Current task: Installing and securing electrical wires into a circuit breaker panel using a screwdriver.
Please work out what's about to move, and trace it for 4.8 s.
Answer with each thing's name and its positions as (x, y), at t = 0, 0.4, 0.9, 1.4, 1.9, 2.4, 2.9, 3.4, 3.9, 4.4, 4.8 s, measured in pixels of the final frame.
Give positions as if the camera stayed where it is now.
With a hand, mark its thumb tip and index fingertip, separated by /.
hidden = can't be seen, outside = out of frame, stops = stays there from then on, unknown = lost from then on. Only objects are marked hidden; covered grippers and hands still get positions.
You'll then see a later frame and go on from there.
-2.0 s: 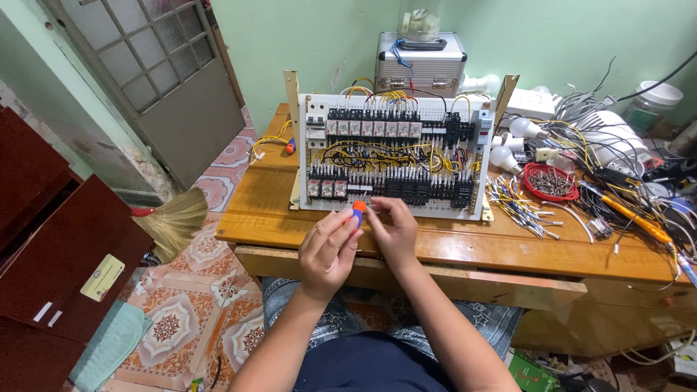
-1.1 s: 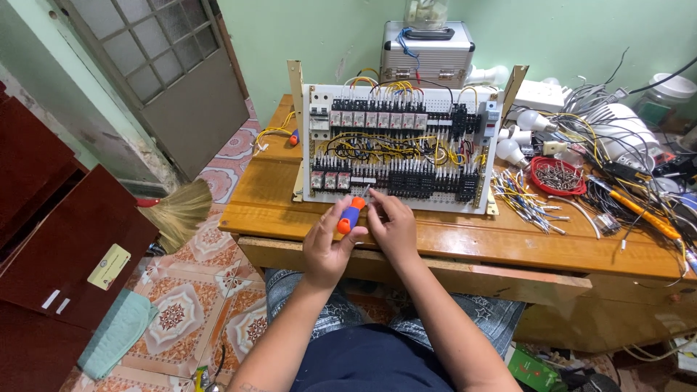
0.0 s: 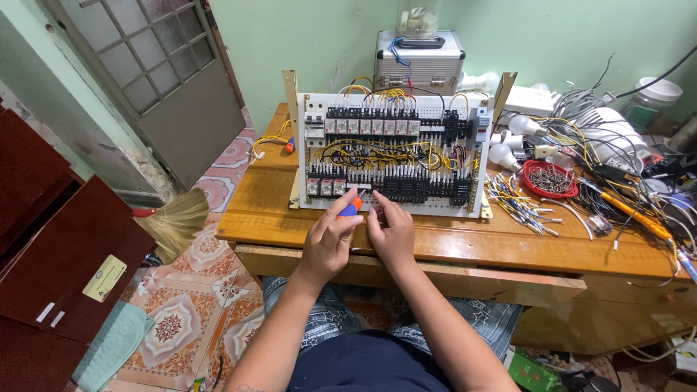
blue and orange screwdriver: (353, 207) (355, 209) (356, 206) (356, 211) (356, 211) (361, 213) (361, 213) (361, 212) (371, 216) (351, 219) (360, 215)
left hand: (354, 223)/(363, 218) (365, 225)/(367, 216) (358, 223)/(358, 209) (361, 230)/(355, 218) (363, 229)/(354, 218) (368, 231)/(367, 224) (362, 227)/(371, 219) (366, 235)/(372, 220) (374, 238)/(383, 217) (337, 223)/(308, 156) (343, 212)/(349, 170)
right hand: (371, 212)/(372, 192) (370, 212)/(371, 193) (370, 213)/(371, 193) (371, 212)/(371, 194) (372, 212)/(371, 196) (370, 213)/(370, 196) (370, 215)/(367, 198) (378, 209)/(373, 197) (384, 199)/(380, 180) (356, 235)/(347, 193) (351, 228)/(364, 212)

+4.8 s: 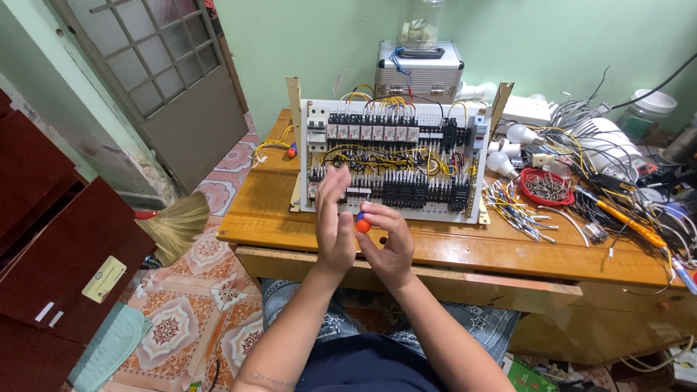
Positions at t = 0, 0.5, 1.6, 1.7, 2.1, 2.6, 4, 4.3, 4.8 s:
blue and orange screwdriver: (360, 218) (363, 216) (362, 214) (362, 214) (367, 214) (373, 218) (365, 228) (367, 232) (366, 223)
left hand: (344, 213)/(351, 172) (377, 227)/(364, 211) (367, 227)/(361, 217) (367, 227)/(362, 217) (373, 229)/(370, 219) (373, 242)/(380, 215) (382, 228)/(378, 202) (383, 233)/(379, 214) (380, 228)/(373, 212)
right hand: (351, 231)/(364, 215) (348, 230)/(366, 224) (377, 216)/(373, 202) (377, 216)/(373, 202) (378, 216)/(374, 202) (399, 192)/(397, 165) (365, 239)/(367, 218) (391, 209)/(390, 198) (387, 212)/(383, 201)

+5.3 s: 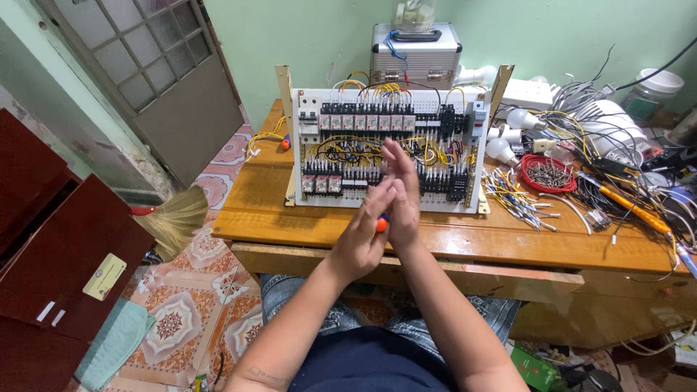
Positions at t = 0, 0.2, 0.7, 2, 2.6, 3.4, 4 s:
blue and orange screwdriver: (382, 220) (373, 210) (369, 213) (371, 211) (371, 214) (375, 207) (378, 199)
left hand: (391, 222)/(398, 188) (383, 214)/(369, 161) (353, 164)/(351, 129) (384, 235)/(388, 226) (379, 240)/(385, 231) (388, 226)/(387, 212) (374, 211)/(339, 136)
right hand: (394, 177)/(392, 140) (384, 192)/(372, 150) (357, 226)/(366, 204) (370, 201)/(370, 194) (373, 200)/(372, 196) (374, 199)/(373, 190) (395, 203)/(384, 158)

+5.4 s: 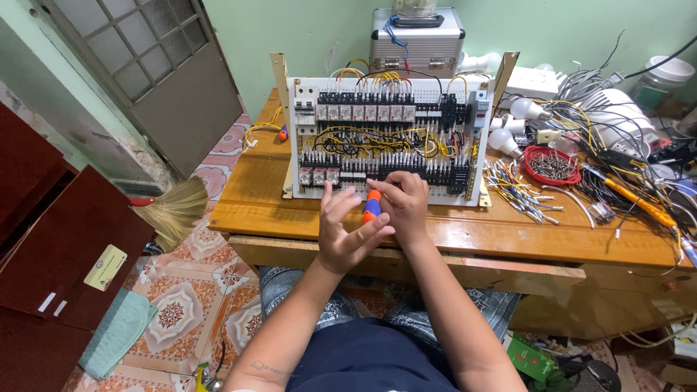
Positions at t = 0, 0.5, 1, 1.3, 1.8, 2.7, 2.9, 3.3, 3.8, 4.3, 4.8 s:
blue and orange screwdriver: (372, 203) (375, 205) (375, 205) (374, 203) (375, 212) (384, 222) (379, 212) (377, 211) (383, 215) (352, 201) (274, 185)
left hand: (391, 226)/(389, 216) (389, 230)/(391, 218) (390, 235)/(388, 218) (381, 225)/(385, 214) (380, 230)/(391, 220) (398, 248)/(402, 238) (388, 229)/(388, 215) (389, 234)/(394, 214) (386, 231)/(400, 219) (353, 208)/(341, 188) (294, 191)/(283, 163)
right hand: (375, 188)/(369, 181) (375, 188)/(371, 183) (374, 189)/(373, 184) (374, 188)/(373, 182) (377, 190)/(373, 183) (382, 201)/(382, 196) (387, 198)/(390, 192) (407, 190)/(407, 188) (401, 191)/(401, 191) stops

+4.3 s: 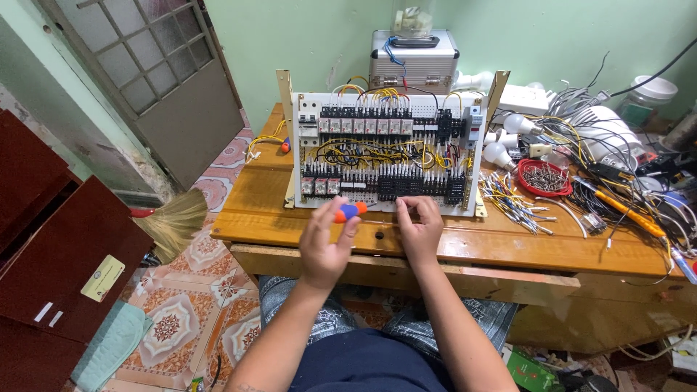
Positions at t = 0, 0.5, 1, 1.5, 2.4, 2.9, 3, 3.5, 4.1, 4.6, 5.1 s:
blue and orange screwdriver: (354, 210) (278, 195) (198, 169) (191, 143) (251, 184) (256, 195) (257, 194) (262, 167) (253, 181) (287, 221) (272, 210)
white circuit breaker panel with relays and wiring: (384, 152) (384, 152) (384, 152) (384, 152) (366, 147) (365, 154) (363, 155) (370, 142) (370, 148) (366, 145) (385, 161)
left hand: (355, 217)/(344, 198) (298, 201)/(287, 174) (207, 171)/(202, 177) (197, 145)/(188, 152) (249, 177)/(266, 181) (260, 194)/(274, 198) (261, 195)/(275, 198) (268, 168)/(281, 172) (259, 177)/(265, 173) (294, 233)/(282, 224) (274, 226)/(257, 221)
right hand: (399, 202)/(400, 203) (398, 202)/(398, 204) (394, 204)/(395, 205) (391, 205)/(390, 204) (460, 147)/(462, 145) (449, 148)/(451, 141) (447, 149)/(450, 141) (455, 154)/(459, 143) (461, 170)/(469, 156) (458, 171)/(452, 165) (342, 191)/(335, 177)

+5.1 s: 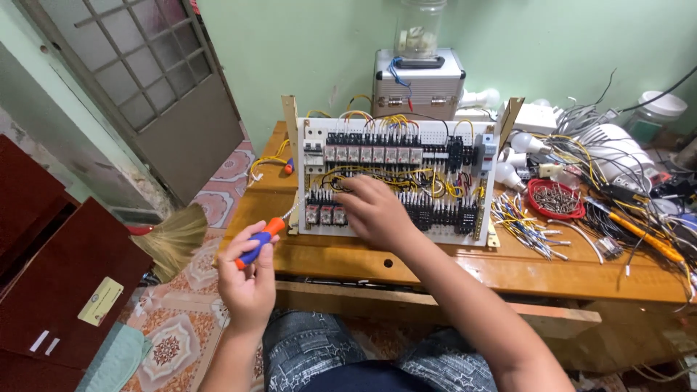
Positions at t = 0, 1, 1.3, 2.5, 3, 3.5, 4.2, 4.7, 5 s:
blue and orange screwdriver: (270, 232) (275, 225) (275, 223) (286, 216) (294, 213) (294, 213) (290, 218) stops
left hand: (271, 249)/(253, 245) (277, 235)/(267, 227) (279, 232)/(269, 225) (287, 232)/(292, 216) (307, 225)/(305, 216) (303, 217)/(290, 215) (297, 224)/(278, 196) (294, 230)/(270, 190) (287, 228)/(274, 205)
right hand: (345, 209)/(337, 194) (325, 177)/(316, 180) (311, 181)/(302, 179) (309, 181)/(304, 184) (306, 183)/(305, 184) (308, 183)/(306, 184) (310, 184)/(304, 185) stops

